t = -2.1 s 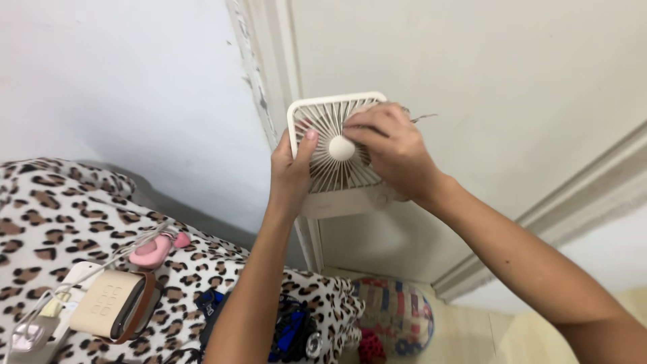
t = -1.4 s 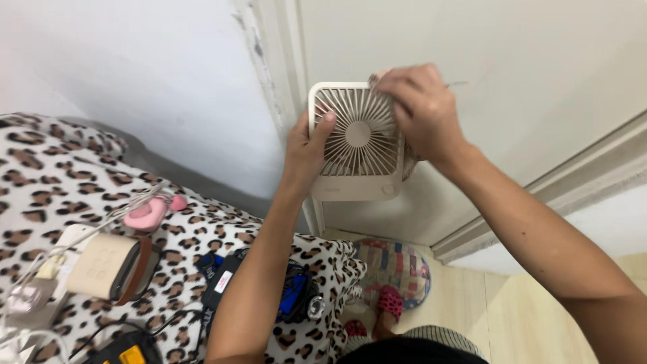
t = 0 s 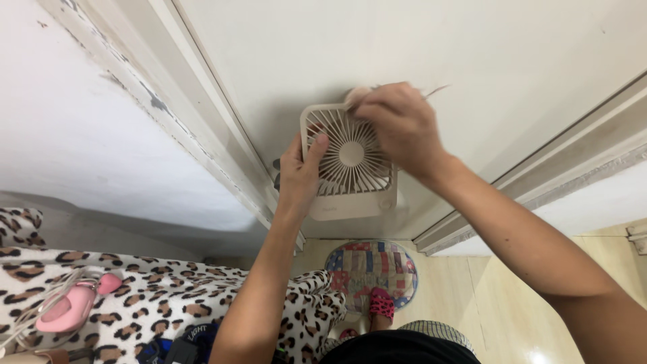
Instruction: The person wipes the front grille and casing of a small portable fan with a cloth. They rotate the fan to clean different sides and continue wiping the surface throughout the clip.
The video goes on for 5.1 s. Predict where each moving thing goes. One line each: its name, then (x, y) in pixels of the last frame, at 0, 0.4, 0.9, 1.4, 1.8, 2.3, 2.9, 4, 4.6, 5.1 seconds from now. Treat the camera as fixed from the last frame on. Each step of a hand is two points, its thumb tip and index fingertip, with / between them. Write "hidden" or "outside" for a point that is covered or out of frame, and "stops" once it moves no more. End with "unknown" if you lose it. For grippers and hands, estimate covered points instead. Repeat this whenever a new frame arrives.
small cream portable fan: (351, 162) (341, 159) (344, 143) (342, 135) (341, 136) (343, 128) (313, 103) (198, 151) (68, 299) outside
beige cleaning cloth: (364, 101) (358, 104) (388, 99) (382, 105) (391, 157) (389, 148) (365, 138) (267, 172) (156, 285) outside
left hand: (322, 134)/(326, 126) (312, 133)/(318, 131) (312, 120)/(318, 117) (310, 109)/(315, 108) (310, 112)/(316, 111) (312, 105)/(315, 97) (293, 83)/(285, 65) (161, 138)/(149, 125) (9, 314)/outside outside
right hand: (363, 111)/(359, 112) (372, 121)/(359, 118) (383, 122)/(375, 115) (381, 123)/(372, 113) (382, 122)/(374, 112) (391, 109)/(383, 101) (352, 95)/(342, 85) (234, 136)/(218, 132) (81, 279)/(59, 296) outside

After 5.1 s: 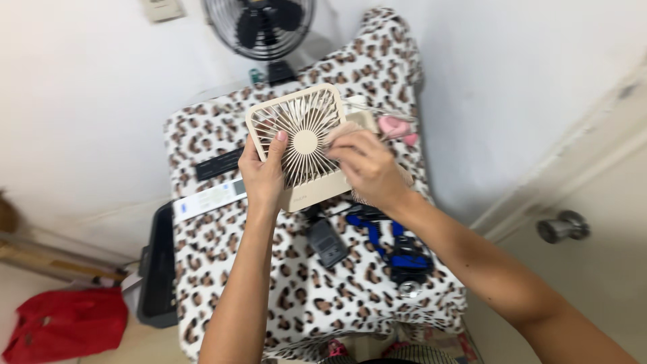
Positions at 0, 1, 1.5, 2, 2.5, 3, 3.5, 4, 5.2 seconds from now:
small cream portable fan: (305, 149) (196, 133) (190, 128) (241, 138) (245, 146) (258, 142) (252, 137) stops
beige cleaning cloth: (366, 157) (266, 186) (266, 176) (281, 186) (271, 196) (209, 153) (198, 199) (196, 198) (203, 194)
left hand: (281, 133)/(277, 123) (165, 120)/(168, 109) (156, 119)/(161, 111) (200, 120)/(220, 118) (208, 129)/(227, 128) (177, 136)/(171, 128) (242, 163)/(238, 155) stops
right hand: (342, 160)/(334, 153) (231, 135)/(218, 130) (239, 110)/(238, 104) (251, 89)/(240, 92) (263, 74)/(243, 100) (271, 132)/(270, 129) (271, 124)/(266, 122) (271, 127)/(267, 125) (267, 125)/(263, 121)

